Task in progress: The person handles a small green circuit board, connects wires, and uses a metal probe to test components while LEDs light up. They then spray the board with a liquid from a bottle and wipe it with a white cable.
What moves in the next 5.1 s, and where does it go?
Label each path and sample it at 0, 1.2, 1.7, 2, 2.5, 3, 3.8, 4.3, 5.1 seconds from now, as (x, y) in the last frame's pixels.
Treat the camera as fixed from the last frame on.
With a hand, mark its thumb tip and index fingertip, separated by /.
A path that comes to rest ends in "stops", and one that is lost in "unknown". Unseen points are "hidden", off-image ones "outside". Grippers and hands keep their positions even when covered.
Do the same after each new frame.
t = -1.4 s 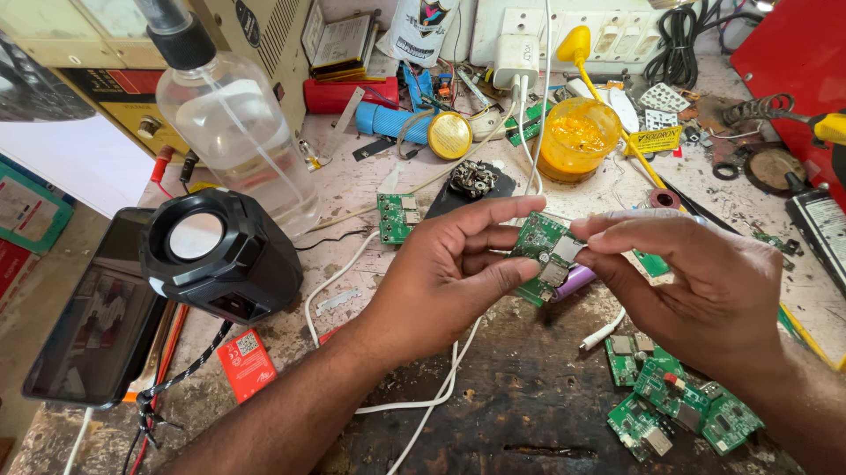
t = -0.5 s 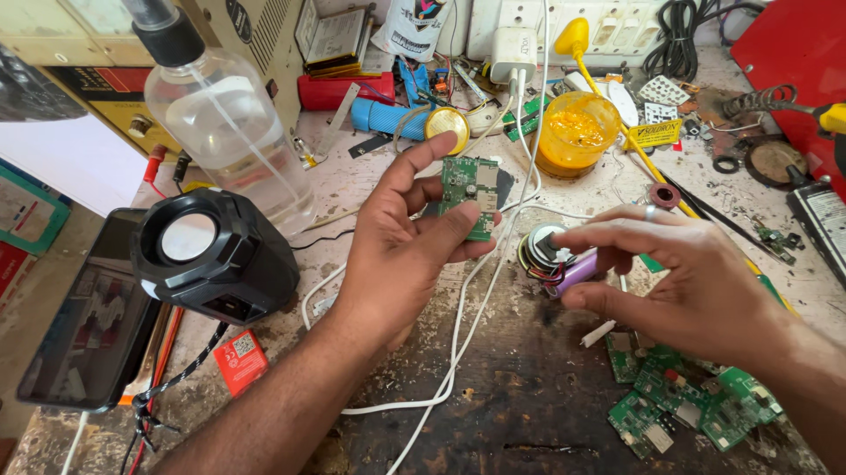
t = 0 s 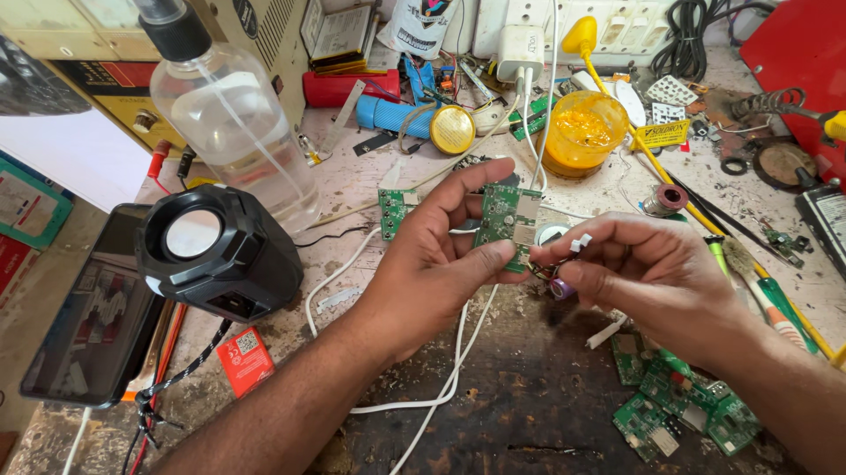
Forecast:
small green circuit board: (509, 227) (507, 228) (504, 254) (531, 249) (543, 229) (493, 215) (520, 262) (511, 265) (485, 238)
left hand: (505, 249)/(509, 167) (500, 249)/(503, 171) (507, 261)/(513, 247) (515, 285)/(547, 247) (509, 253)/(526, 200) (457, 211)/(480, 188) (493, 224)/(514, 223) (490, 222)/(519, 219) (459, 199)/(487, 191)
right hand: (576, 274)/(562, 259) (579, 261)/(558, 249) (578, 256)/(560, 246) (573, 262)/(560, 244) (571, 271)/(562, 249) (573, 270)/(561, 251) (574, 259)/(552, 241) (565, 281)/(549, 270) (602, 225)/(578, 214)

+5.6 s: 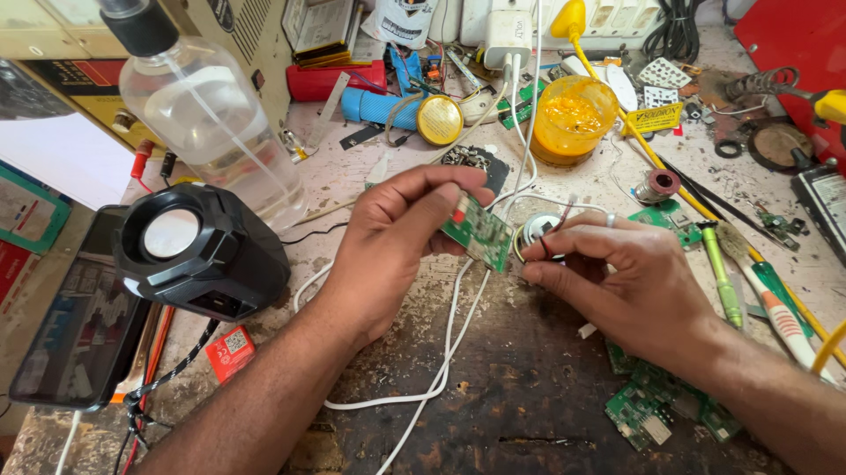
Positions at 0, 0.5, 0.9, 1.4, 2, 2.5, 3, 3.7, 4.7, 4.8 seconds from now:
small green circuit board: (478, 231) (484, 253) (522, 234) (536, 253) (534, 263) (538, 262) (543, 258) (546, 251) stops
purple cylindrical battery with wires: (587, 261) (607, 250) (614, 280) (597, 289) (576, 301) (578, 316) (584, 303) (588, 299) (584, 310) (584, 310)
small round speaker driver with wires: (542, 236) (553, 248) (560, 269) (555, 285) (550, 291) hidden hidden hidden (567, 283) (567, 283)
left hand: (451, 191)/(481, 183) (463, 207)/(490, 195) (486, 213)/(510, 193) (506, 228)/(531, 210) (508, 235)/(533, 218) (512, 236)/(535, 213) (521, 244)/(540, 222) (519, 258)/(540, 215) (512, 249)/(534, 213) (514, 252)/(536, 216)
right hand: (545, 281)/(542, 264) (659, 183)/(627, 200) (644, 224)/(635, 216) (563, 260)/(558, 239) (553, 269)/(546, 248) (554, 266)/(549, 251) (554, 271)/(547, 252) (552, 277)/(552, 255) (596, 286)/(575, 282) (590, 268)/(562, 250)

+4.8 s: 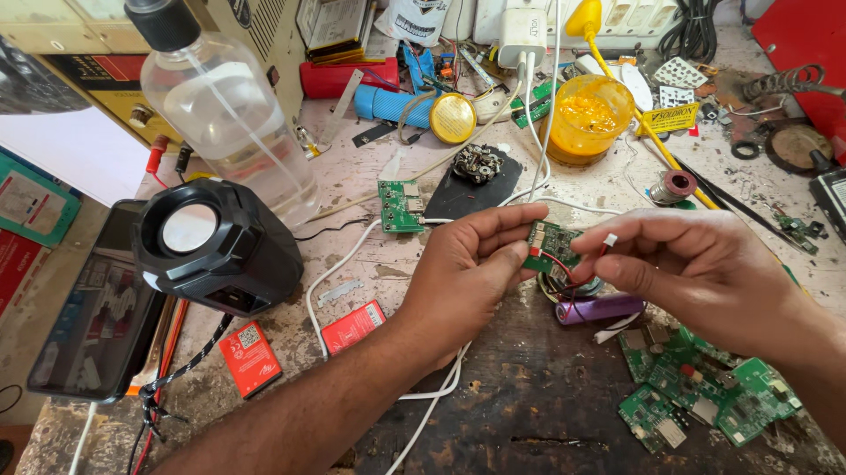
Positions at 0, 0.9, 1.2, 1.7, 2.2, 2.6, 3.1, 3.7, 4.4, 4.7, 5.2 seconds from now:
small green circuit board: (556, 248) (611, 289) (622, 315) (530, 272) (524, 241) (532, 237) (538, 237) (538, 237) (545, 247) (542, 245) (555, 241)
purple cylindrical battery with wires: (598, 309) (587, 314) (576, 321) (585, 318) stops
small round speaker driver with wires: (579, 281) (591, 264) (595, 259) (599, 275) (584, 274) (592, 266) hidden hidden hidden hidden (591, 273)
left hand: (524, 251)/(546, 215) (555, 273)/(599, 245) (551, 294)/(603, 266) (494, 257)/(514, 228) (490, 238)/(506, 206) (509, 244)/(520, 210) (512, 246)/(521, 210) (515, 246)/(522, 209) (521, 252)/(531, 224) stops
right hand: (600, 267)/(572, 249) (606, 310)/(557, 239) (599, 286)/(568, 221) (558, 238)/(553, 208) (549, 243)/(547, 226) (548, 247)/(548, 233) (543, 255)/(543, 235) (547, 253)/(544, 234) (548, 261)/(555, 244) (547, 261)/(551, 238) (551, 258)/(558, 248)

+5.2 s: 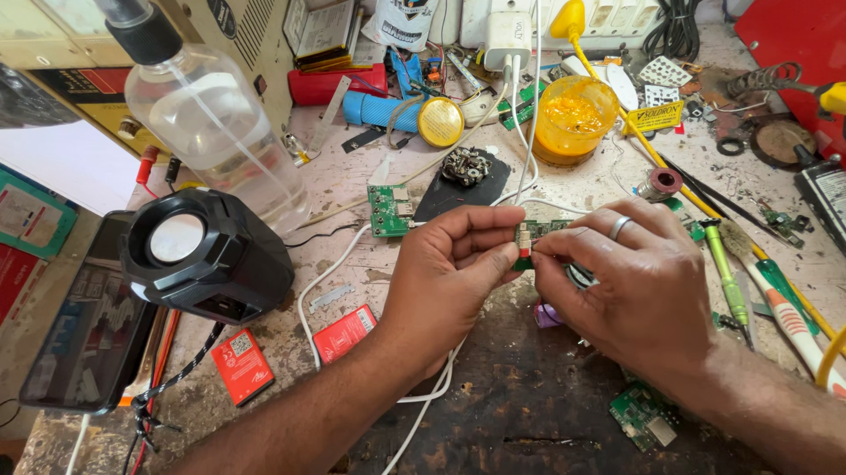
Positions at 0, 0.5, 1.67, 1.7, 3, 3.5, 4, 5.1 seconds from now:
small green circuit board: (543, 241) (535, 241) (531, 248) (532, 245) (532, 245) (522, 241) stops
black metal tweezers: (722, 202) (722, 202) (722, 202) (722, 202) (722, 202) (722, 202) (720, 199) (710, 152)
left hand: (513, 251)/(520, 220) (505, 244)/(507, 202) (532, 284)/(527, 217) (534, 292)/(528, 217) (543, 293)/(527, 213) (541, 276)/(519, 214) (538, 274)/(535, 198) (540, 275)/(526, 208)
right hand: (539, 258)/(546, 249) (546, 278)/(572, 203) (589, 272)/(566, 252) (588, 267)/(568, 249) (587, 282)/(580, 254) (768, 210)/(765, 200) (722, 215)/(731, 192) (729, 165)/(711, 121)

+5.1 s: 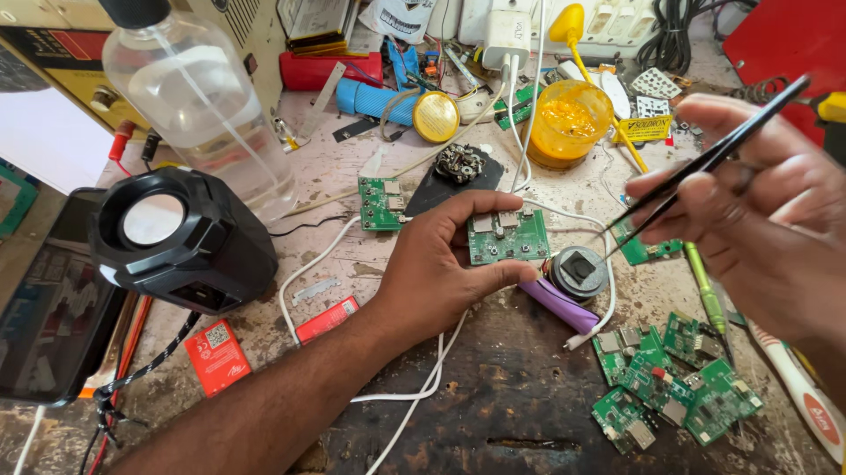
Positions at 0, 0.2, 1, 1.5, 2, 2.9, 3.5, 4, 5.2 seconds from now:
black metal tweezers: (707, 161) (691, 161) (663, 189) (646, 185) (649, 189) (652, 187) (657, 186) stops
left hand: (530, 277)/(518, 208) (533, 262)/(525, 206) (532, 272)/(521, 204) (529, 258)/(511, 196) (526, 257)/(508, 196) (526, 258)/(508, 196) (525, 258)/(507, 195) (527, 260)/(507, 198) (533, 262)/(508, 199)
right hand: (720, 176)/(704, 132) (713, 156)/(683, 163) (620, 239)/(628, 214) (613, 227)/(615, 207) (604, 228)/(608, 208) stops

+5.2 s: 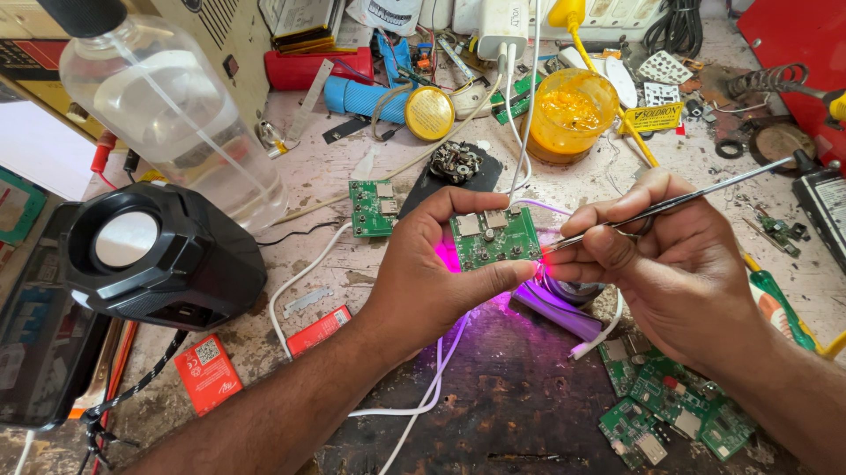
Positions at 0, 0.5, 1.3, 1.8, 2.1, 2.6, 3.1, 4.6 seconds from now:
small green circuit board: (494, 237) (505, 216) (507, 209) (509, 209) (510, 210) (514, 210) (516, 212) (541, 226)
black metal tweezers: (670, 203) (743, 160) (733, 162) (717, 163) (683, 170) (648, 187) (643, 219) (572, 282)
left hand: (532, 276)/(505, 207) (493, 203)/(517, 228) (495, 226)/(510, 228) (492, 229)/(514, 220) (492, 233)/(517, 220) (493, 234)/(521, 227) (494, 234)/(520, 223) (522, 241)/(539, 249)
right hand: (607, 235)/(609, 218) (699, 172)/(699, 167) (690, 180)/(680, 180) (671, 191)/(666, 190) (657, 208)/(641, 196) (635, 214)/(617, 209) (639, 236)/(639, 209) (554, 260)/(559, 238)

